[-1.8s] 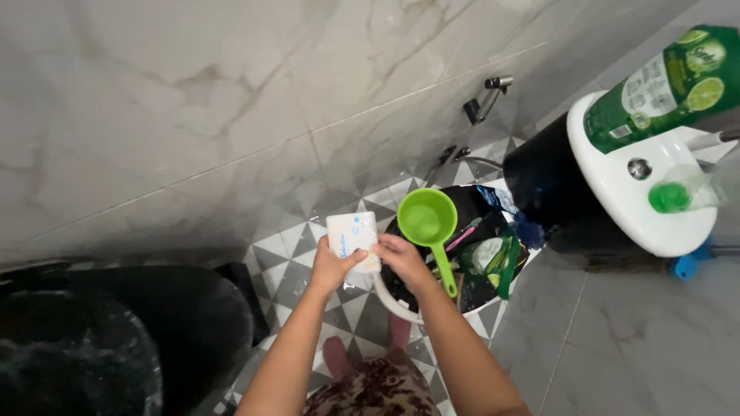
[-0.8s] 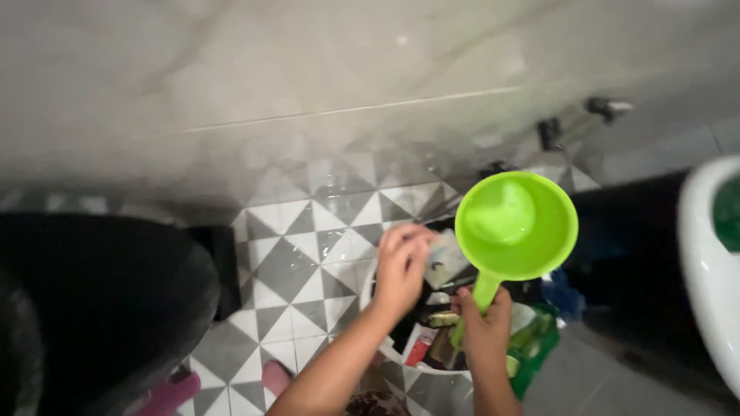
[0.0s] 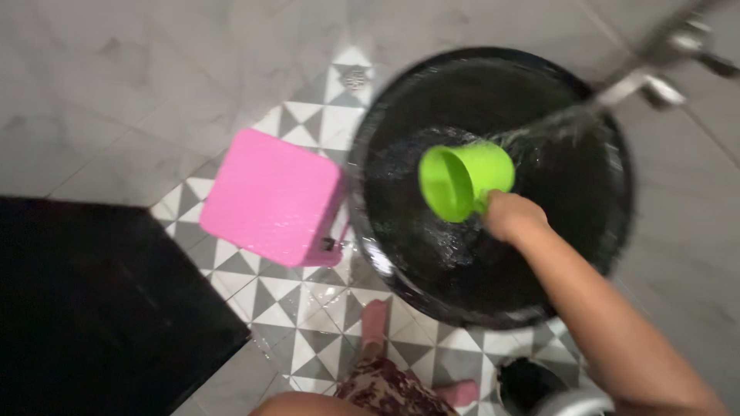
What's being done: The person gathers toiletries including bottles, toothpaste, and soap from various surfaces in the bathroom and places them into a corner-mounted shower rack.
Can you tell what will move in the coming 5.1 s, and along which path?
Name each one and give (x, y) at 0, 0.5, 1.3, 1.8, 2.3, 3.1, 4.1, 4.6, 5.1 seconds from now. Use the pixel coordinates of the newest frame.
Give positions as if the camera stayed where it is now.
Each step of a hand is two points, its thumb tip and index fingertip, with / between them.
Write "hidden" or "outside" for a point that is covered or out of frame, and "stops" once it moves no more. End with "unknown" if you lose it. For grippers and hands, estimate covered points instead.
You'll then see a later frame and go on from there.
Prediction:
green plastic water dipper: (465, 181) (414, 197) outside (695, 388) (704, 367) outside outside outside outside
small bottle with pale yellow cap: hidden hidden hidden hidden (568, 350) outside stops
black tube with gold lettering: outside outside outside outside outside outside (588, 368) (565, 346) hidden
left hand: (455, 301)/(492, 277) (387, 196)/(403, 183) (607, 403)/(614, 386) (574, 379)/(575, 383) (583, 337)/(573, 322) outside (570, 357)/(568, 364) (556, 339)/(558, 341) outside
right hand: (490, 215)/(496, 205) (437, 217)/(438, 224) outside (622, 409)/(639, 413) (633, 392)/(651, 398) outside outside outside outside

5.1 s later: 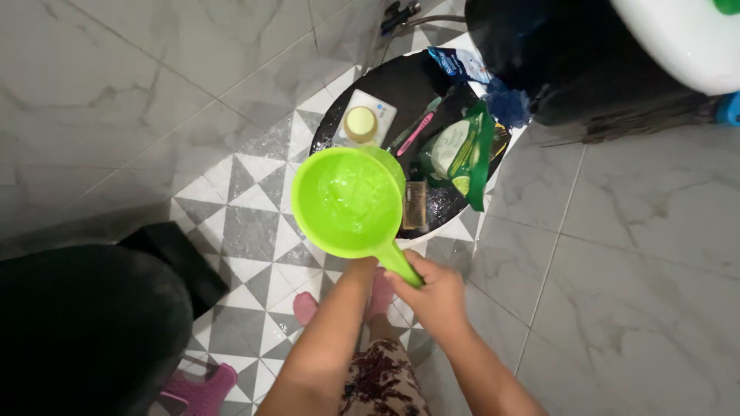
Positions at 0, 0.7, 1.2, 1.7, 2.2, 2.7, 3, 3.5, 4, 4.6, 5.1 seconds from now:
green plastic water dipper: (349, 203) (370, 217) (351, 205) (287, 156) (305, 151) (396, 151) (402, 255) (472, 271) (509, 275) (492, 279) (442, 220)
red and white toothpaste tube: hidden hidden (301, 232) (268, 228) (304, 213) (336, 178) (365, 177) stops
black tube with gold lettering: hidden hidden (296, 243) (268, 233) (304, 225) (347, 207) (339, 196) (347, 198) stops
wooden scrub brush: (415, 206) (415, 206) (415, 206) (415, 206) (415, 206) (415, 206) (415, 206) (415, 206) (440, 233) (384, 263) (330, 292)
left hand: (394, 212)/(384, 193) (416, 223)/(408, 208) (301, 221)/(314, 217) (287, 234)/(279, 220) (311, 208)/(300, 203) (357, 188)/(334, 187) (338, 188)/(308, 185) (387, 221)/(381, 208) (441, 254)/(433, 230) (444, 257)/(459, 246) (342, 295)/(346, 279)
right hand: (389, 277)/(393, 259) (407, 285)/(415, 266) (383, 282)/(392, 265) (327, 243)/(336, 226) (338, 231)/(346, 211) (414, 242)/(420, 222) (440, 332)/(437, 309) (455, 345)/(468, 326) (471, 341)/(489, 327) (458, 346)/(477, 330) (411, 292)/(427, 277)

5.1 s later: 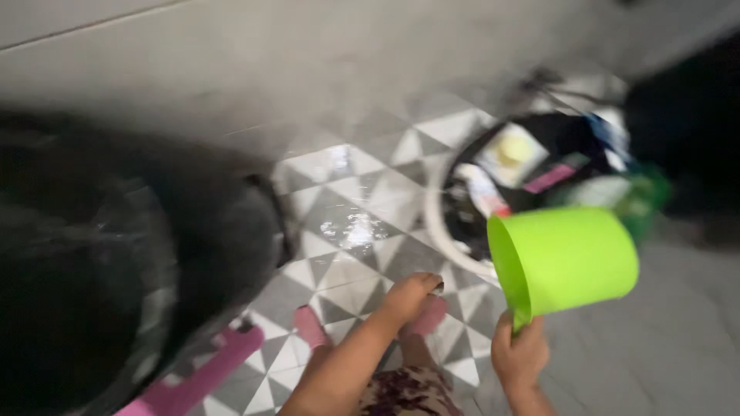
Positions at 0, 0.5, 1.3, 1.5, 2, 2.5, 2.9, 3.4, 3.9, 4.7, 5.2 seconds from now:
green plastic water dipper: (560, 260) (135, 229) (98, 237) (211, 167) (419, 168) (694, 328) (718, 289) (720, 294) outside outside (644, 213)
wooden scrub brush: (436, 284) (401, 296) (334, 318) (321, 278) (391, 237) (542, 257) (578, 243) (567, 243) (588, 297) (592, 309) (551, 314)
yellow scrub brush with black bristles: (638, 215) (638, 215) (638, 215) (638, 215) (638, 215) (638, 215) (642, 212) (634, 224) (640, 283) (653, 285) (601, 291)
left hand: (432, 295)/(441, 281) (330, 302)/(335, 276) (352, 327)/(359, 311) (350, 286)/(354, 263) (405, 246)/(396, 212) (533, 302)/(528, 281) (600, 239)/(599, 199) (581, 242)/(605, 222) (604, 290)/(600, 261) (611, 301)/(599, 256) (566, 310)/(557, 269)
right hand: (505, 314)/(524, 307) (198, 235)/(201, 225) (165, 292)/(179, 297) (266, 265)/(269, 259) (413, 240)/(413, 227) (616, 410)/(612, 395) (637, 339)/(639, 326) (634, 339)/(647, 327) (643, 363)/(664, 353) outside (601, 268)/(598, 263)

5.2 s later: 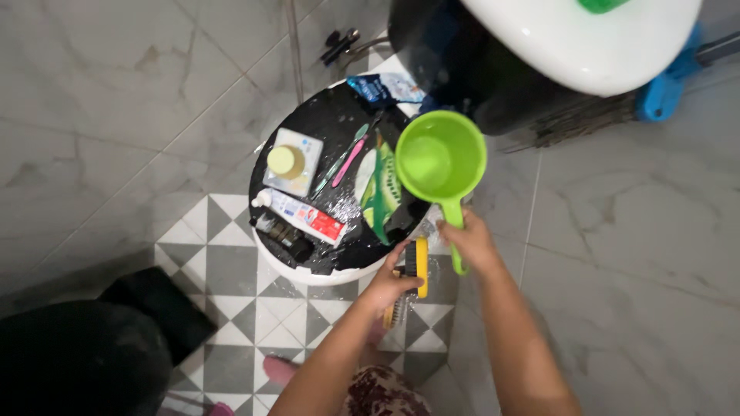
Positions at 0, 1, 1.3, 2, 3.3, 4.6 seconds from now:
red and white toothpaste tube: (302, 216) (302, 216) (302, 216) (302, 216) (299, 216) (262, 241)
wooden scrub brush: (394, 305) (228, 334) (246, 318) (166, 326) (275, 279) hidden
yellow scrub brush with black bristles: (417, 267) (399, 310) (374, 307) (262, 321) (256, 260) (240, 257)
left hand: (423, 284)/(410, 241) (243, 306)/(230, 275) (258, 309)/(237, 276) (143, 319)/(164, 281) (256, 261)/(275, 244) (237, 260)/(263, 232)
right hand: (442, 224)/(443, 217) (396, 306)/(396, 277) (359, 315)/(344, 291) (269, 325)/(250, 290) (297, 243)/(321, 199) (307, 197)/(316, 184)

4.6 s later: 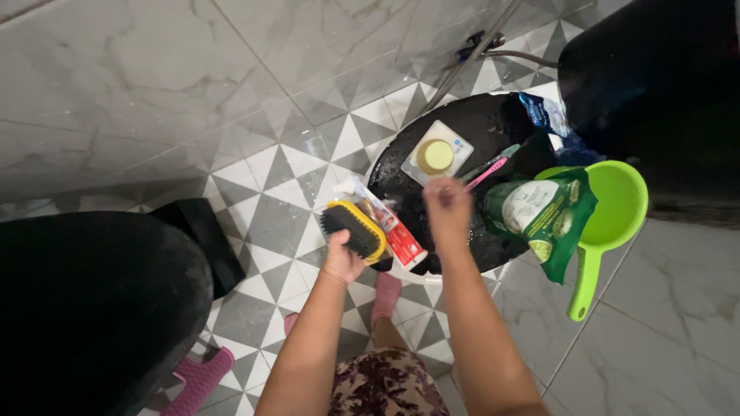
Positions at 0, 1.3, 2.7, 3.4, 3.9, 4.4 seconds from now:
white plastic cotton bud box: (438, 155) (335, 199) outside hidden outside hidden
small bottle with pale yellow cap: (436, 157) (334, 236) hidden hidden outside hidden
red and white toothpaste tube: (387, 225) (256, 315) outside hidden hidden hidden
black tube with gold lettering: hidden (238, 288) outside hidden hidden hidden
wooden scrub brush: hidden (262, 343) outside hidden hidden hidden
yellow scrub brush with black bristles: (353, 231) (246, 321) outside hidden hidden hidden
left hand: (347, 233)/(368, 211) (237, 341)/(259, 284) outside unknown
right hand: (424, 191)/(436, 181) (328, 235)/(351, 199) unknown

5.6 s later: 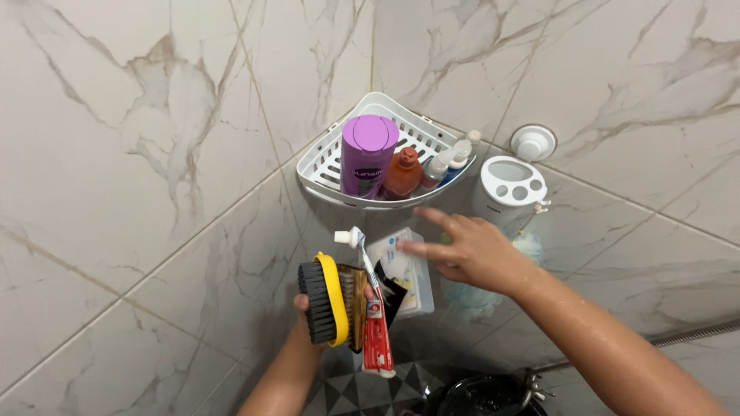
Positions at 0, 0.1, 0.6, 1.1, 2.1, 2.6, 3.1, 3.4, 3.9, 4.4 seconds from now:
white plastic cotton bud box: (402, 272) (409, 279) (477, 166) (404, 94) (388, 94) (401, 105) (401, 105) (401, 105) hidden hidden
small bottle with pale yellow cap: (446, 240) (460, 232) (544, 181) hidden hidden (412, 119) (412, 141) stops
red and white toothpaste tube: (373, 310) (375, 313) (349, 280) (345, 249) (379, 257) (378, 262) (380, 264) (378, 260) (365, 268) (338, 281)
black tube with gold lettering: (390, 297) (394, 301) (353, 271) (345, 235) (381, 242) (381, 246) (383, 247) (378, 246) (367, 251) (361, 268)
wooden scrub brush: (353, 307) (357, 309) (331, 285) (322, 251) (359, 254) (357, 258) (361, 261) (359, 261) (344, 278) (315, 297)
yellow scrub brush with black bristles: (324, 300) (327, 301) (296, 284) (292, 256) (331, 261) (330, 266) (334, 269) (333, 271) (315, 287) (284, 306)
left hand: (304, 301)/(365, 276) (306, 301)/(368, 277) (276, 281)/(329, 252) (275, 251)/(318, 223) (314, 252)/(356, 235) (312, 257)/(355, 242) (315, 260)/(359, 246) (315, 266)/(355, 246) (296, 287)/(343, 254) (259, 307)/(310, 261)
right hand: (435, 268)/(401, 240) (428, 270)/(399, 258) (513, 179)/(511, 155) (413, 134)/(403, 111) (378, 152)/(362, 136) (398, 139)/(380, 106) (408, 152)/(394, 136) (407, 142)/(398, 127) (381, 264)/(398, 247) (376, 257)/(378, 259)

